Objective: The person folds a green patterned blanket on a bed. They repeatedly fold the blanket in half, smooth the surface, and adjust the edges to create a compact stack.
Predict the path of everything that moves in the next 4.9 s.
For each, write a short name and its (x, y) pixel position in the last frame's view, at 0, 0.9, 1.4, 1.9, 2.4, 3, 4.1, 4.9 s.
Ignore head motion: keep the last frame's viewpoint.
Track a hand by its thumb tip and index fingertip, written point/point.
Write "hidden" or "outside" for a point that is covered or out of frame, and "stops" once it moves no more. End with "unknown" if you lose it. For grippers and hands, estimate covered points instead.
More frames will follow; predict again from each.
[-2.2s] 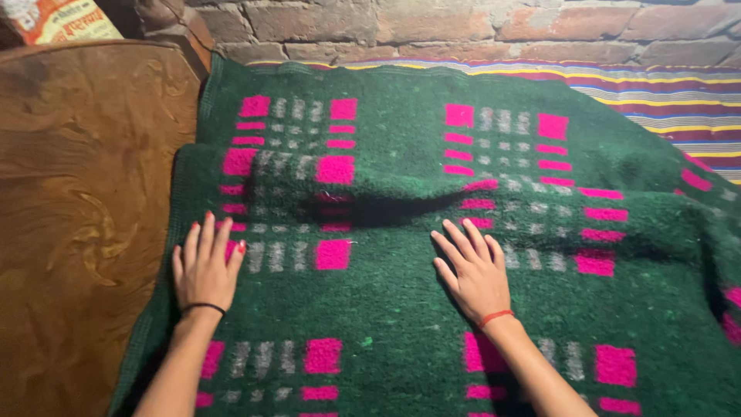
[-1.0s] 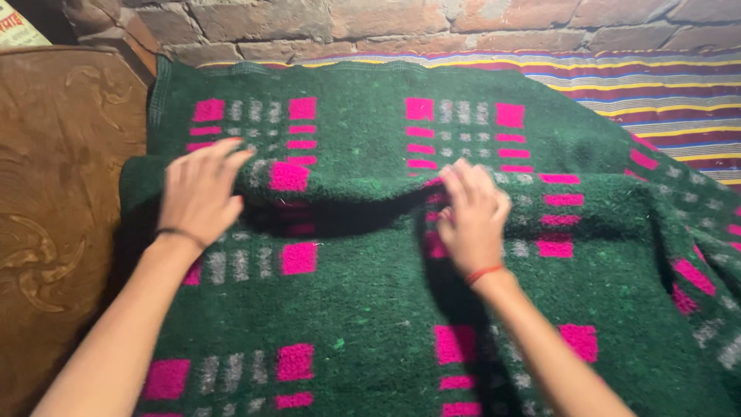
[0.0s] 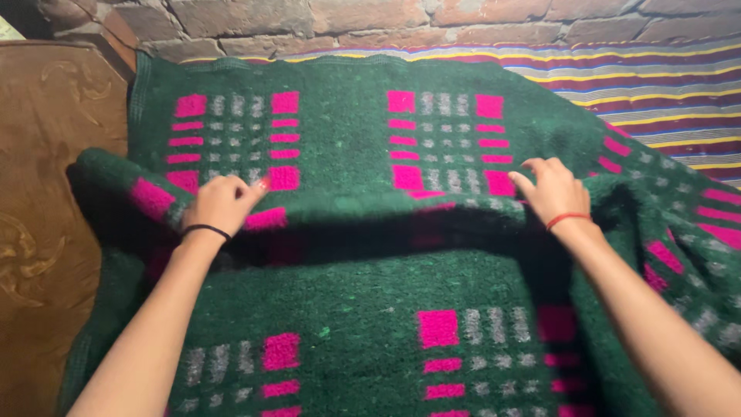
green blanket with pink and grey pattern: (370, 243) (382, 252) (374, 248) (362, 218) (364, 201) (361, 216) (360, 223) (362, 211)
left hand: (265, 193)/(245, 202) (255, 213)/(209, 197) (241, 210)/(224, 200) (210, 132)/(198, 134) (222, 82)/(208, 73) (340, 219)/(343, 188) (215, 239)/(183, 211) (189, 234)/(165, 209)
right hand: (511, 175)/(525, 165) (512, 227)/(529, 210) (506, 215)/(513, 218) (543, 123)/(554, 122) (515, 95)/(535, 70) (356, 213)/(355, 176) (581, 215)/(596, 191) (583, 226)/(592, 201)

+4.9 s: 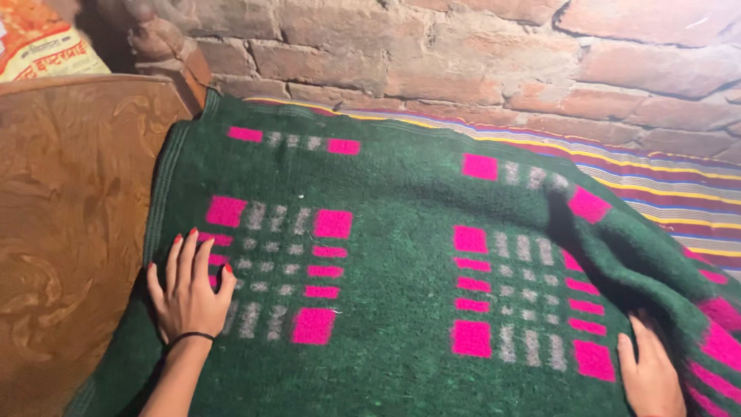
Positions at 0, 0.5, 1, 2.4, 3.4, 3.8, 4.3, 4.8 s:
green blanket with pink and grey pattern: (399, 278) (386, 263) (384, 249) (396, 221) (383, 200) (379, 192) (366, 179) (342, 170)
left hand: (225, 269)/(209, 240) (213, 272)/(202, 245) (207, 261)/(198, 234) (263, 69)/(259, 58) (303, 98)/(286, 87) (302, 90)/(285, 80) (249, 99)/(231, 82) (255, 118)/(242, 100)
right hand: (621, 337)/(632, 312) (488, 190)/(478, 160) (429, 253)/(426, 236) (620, 108)/(637, 109) (479, 126)/(483, 114) (393, 128)/(416, 98) (390, 131)/(413, 101) (329, 125)/(342, 104)

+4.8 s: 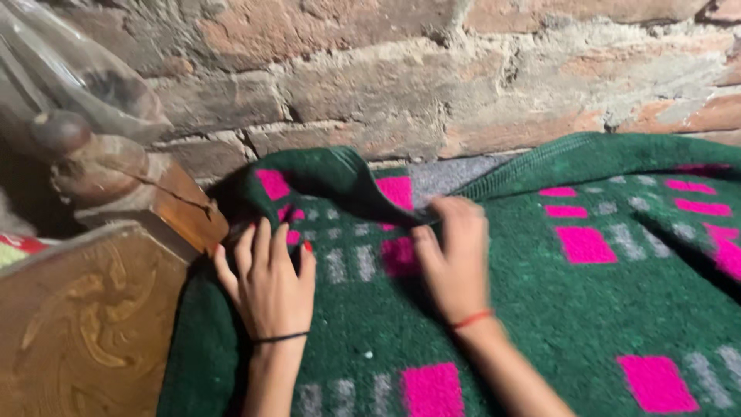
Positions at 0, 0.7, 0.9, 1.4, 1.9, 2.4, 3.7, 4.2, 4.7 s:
green blanket with pink and grey pattern: (463, 295) (423, 317) (426, 316) (464, 298) (464, 286) (461, 293) (436, 281) (452, 272) (509, 276)
left hand: (305, 247)/(281, 227) (266, 247)/(234, 207) (274, 250)/(216, 211) (340, 242)/(305, 211) (327, 239)/(301, 214) (359, 249)/(355, 204) (312, 230)/(281, 181) (355, 233)/(336, 192) (348, 246)/(328, 221)
right hand: (418, 230)/(432, 197) (388, 216)/(365, 185) (391, 224)/(375, 181) (408, 232)/(393, 202) (435, 184)/(452, 166) (436, 185)/(447, 181) (387, 195)/(405, 154) (375, 194)/(382, 165) (585, 229)/(582, 196)

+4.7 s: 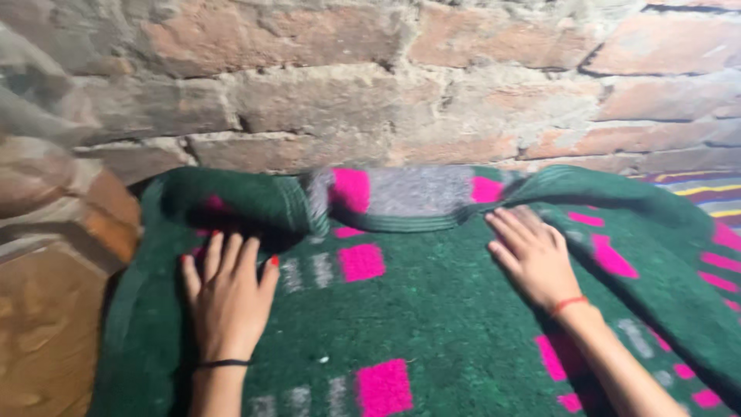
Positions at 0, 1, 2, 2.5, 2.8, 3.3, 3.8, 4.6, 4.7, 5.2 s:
green blanket with pink and grey pattern: (423, 295) (429, 327) (534, 305) (606, 307) (606, 307) (559, 320) (542, 323) (546, 336) (531, 338) (531, 338)
left hand: (271, 265)/(251, 240) (391, 305)/(354, 251) (404, 291)/(396, 249) (556, 267)/(533, 231) (558, 268)/(546, 232) (553, 275)/(545, 236) (551, 271)/(541, 231) (528, 261)/(520, 227) (533, 258)/(526, 224) outside/(590, 376)
right hand: (492, 248)/(491, 218) (526, 292)/(537, 253) (510, 255)/(524, 222) (517, 256)/(529, 221) (514, 258)/(525, 223) (667, 302)/(678, 271) outside (726, 403)/outside (673, 405)/(710, 377) (607, 393)/(630, 362)

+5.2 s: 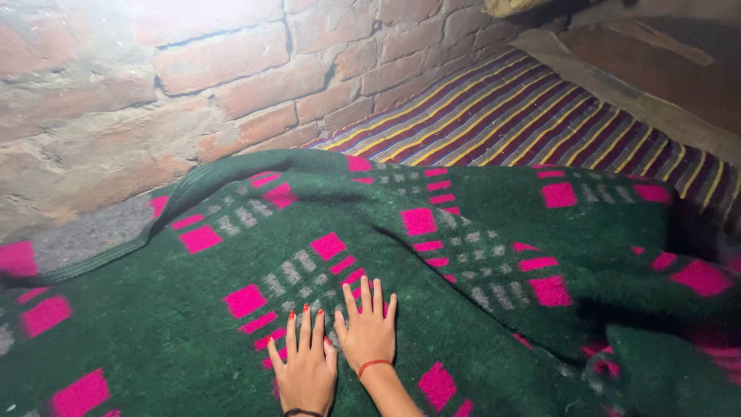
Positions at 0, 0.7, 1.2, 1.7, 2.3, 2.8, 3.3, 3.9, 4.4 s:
green blanket with pink and grey pattern: (370, 295) (370, 295) (370, 295) (370, 295) (497, 304) (483, 292) (481, 301) (465, 313) (458, 328)
left hand: (325, 341)/(317, 309) (315, 329)/(308, 302) (317, 352)/(305, 325) (321, 346)/(306, 317) (276, 329)/(276, 314) (301, 336)/(296, 309) (281, 357)/(276, 330) (274, 362)/(261, 346) (464, 352)/(466, 310)
right hand: (338, 314)/(348, 283) (455, 392)/(445, 350) (437, 375)/(428, 339) (433, 372)/(426, 335) (622, 375)/(592, 327) (606, 342)/(581, 300) (563, 335)/(544, 298) (573, 383)/(552, 328) (573, 384)/(545, 347)

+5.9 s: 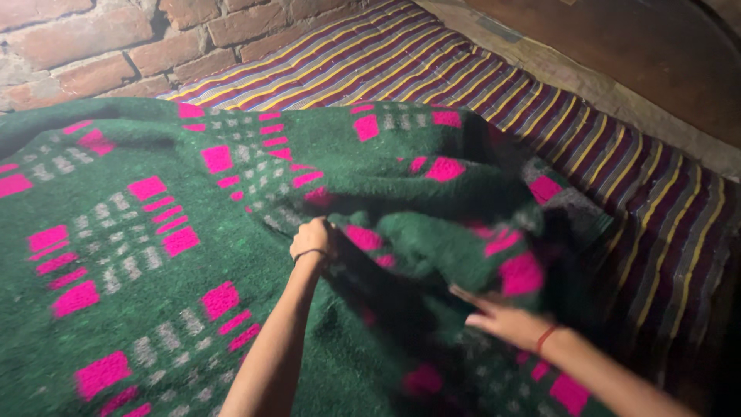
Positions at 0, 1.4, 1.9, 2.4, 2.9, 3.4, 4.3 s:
green blanket with pink and grey pattern: (295, 261) (342, 247) (354, 243) (393, 249) (393, 250) (402, 249) (394, 251)
left hand: (333, 225)/(328, 224) (419, 336)/(425, 310) (425, 327)/(431, 304) (429, 283)/(433, 253) (417, 280)/(425, 254) (435, 283)/(437, 251) (408, 274)/(401, 243)
right hand: (464, 324)/(447, 285) (588, 325)/(592, 304) (580, 378)/(567, 350) (707, 339)/(704, 344) (631, 359)/(648, 339) (686, 406)/outside (696, 341)/(736, 328)

